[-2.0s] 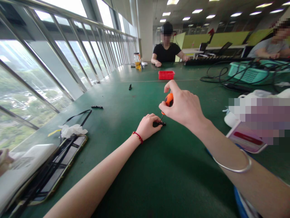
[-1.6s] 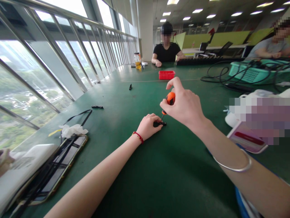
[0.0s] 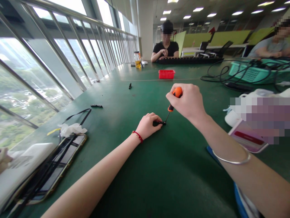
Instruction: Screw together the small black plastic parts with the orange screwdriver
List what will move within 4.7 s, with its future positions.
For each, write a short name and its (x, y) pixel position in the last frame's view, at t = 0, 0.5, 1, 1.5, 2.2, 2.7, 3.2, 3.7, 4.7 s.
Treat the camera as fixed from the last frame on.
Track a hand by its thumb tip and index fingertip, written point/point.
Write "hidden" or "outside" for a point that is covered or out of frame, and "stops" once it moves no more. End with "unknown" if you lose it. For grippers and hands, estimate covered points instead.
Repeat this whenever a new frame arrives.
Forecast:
orange and black screwdriver: (173, 104) (172, 105) (171, 105) (172, 105) (171, 106) (172, 106) (172, 105) (170, 105) (167, 118)
right hand: (169, 94)/(172, 100) (168, 96)/(171, 102) (165, 94)/(171, 99) (169, 96)/(171, 95) (169, 98)/(170, 93) (166, 94)/(173, 101) (168, 97)/(172, 95) (166, 99)/(168, 103) (166, 124)/(164, 122)

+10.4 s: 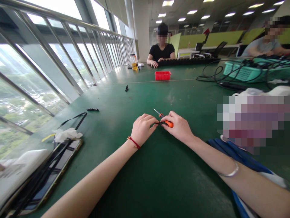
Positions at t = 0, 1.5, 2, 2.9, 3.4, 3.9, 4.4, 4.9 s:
orange and black screwdriver: (164, 119) (162, 119) (163, 106) (159, 108) (158, 109) (157, 109) (157, 110) (170, 101)
small black plastic part: (160, 123) (157, 125) (154, 126) (154, 125) (154, 125) (154, 125) (154, 125) (152, 122)
right hand: (163, 125)/(161, 123) (163, 126)/(159, 122) (157, 97)/(164, 105) (153, 101)/(161, 108) (150, 101)/(161, 110) (153, 100)/(159, 103) (149, 110)/(152, 104) (159, 98)/(162, 103)

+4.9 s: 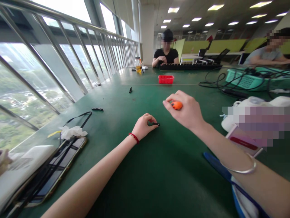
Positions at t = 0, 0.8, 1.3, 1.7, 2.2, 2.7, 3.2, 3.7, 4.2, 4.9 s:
orange and black screwdriver: (174, 105) (168, 127) (171, 127) (179, 119) (177, 120) (177, 121) stops
small black plastic part: (155, 124) (159, 125) (160, 125) (159, 127) (159, 127) (118, 120) (107, 126) stops
left hand: (157, 126)/(156, 125) (158, 127)/(157, 127) (159, 126)/(159, 126) (157, 139)/(156, 139) (159, 132)/(159, 132) (120, 124)/(119, 125) (106, 125)/(103, 125) (109, 126)/(105, 127) (109, 126)/(105, 127) (106, 125)/(104, 126)
right hand: (164, 102)/(167, 106) (163, 126)/(161, 127) (164, 126)/(162, 127) (173, 118)/(172, 119) (172, 119)/(171, 120) (171, 120)/(170, 121) stops

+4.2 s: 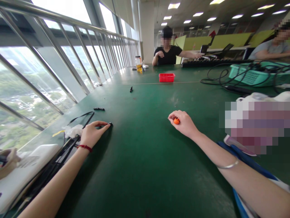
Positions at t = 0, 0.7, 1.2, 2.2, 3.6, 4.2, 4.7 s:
orange and black screwdriver: (176, 121) (176, 121) (176, 121) (179, 115) (172, 108) stops
small black plastic part: (110, 125) (110, 124) (110, 125) (159, 124) stops
left hand: (110, 125)/(107, 126) (108, 124)/(106, 125) (109, 124)/(106, 126) (160, 125)/(159, 125) stops
right hand: (171, 120)/(170, 121) (171, 120)/(170, 121) (171, 120)/(170, 122) (176, 111)/(176, 113) (170, 98)/(174, 105) stops

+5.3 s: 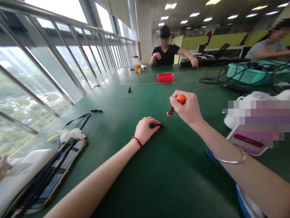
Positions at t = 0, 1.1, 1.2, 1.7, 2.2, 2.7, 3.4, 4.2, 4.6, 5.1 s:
right hand: (170, 99)/(173, 106) (168, 99)/(171, 103) (169, 101)/(170, 100) (165, 103)/(169, 102) (163, 99)/(170, 106) (166, 101)/(170, 107) (167, 101)/(172, 105) (165, 100)/(171, 103) (166, 102)/(170, 104) (164, 105)/(167, 101)

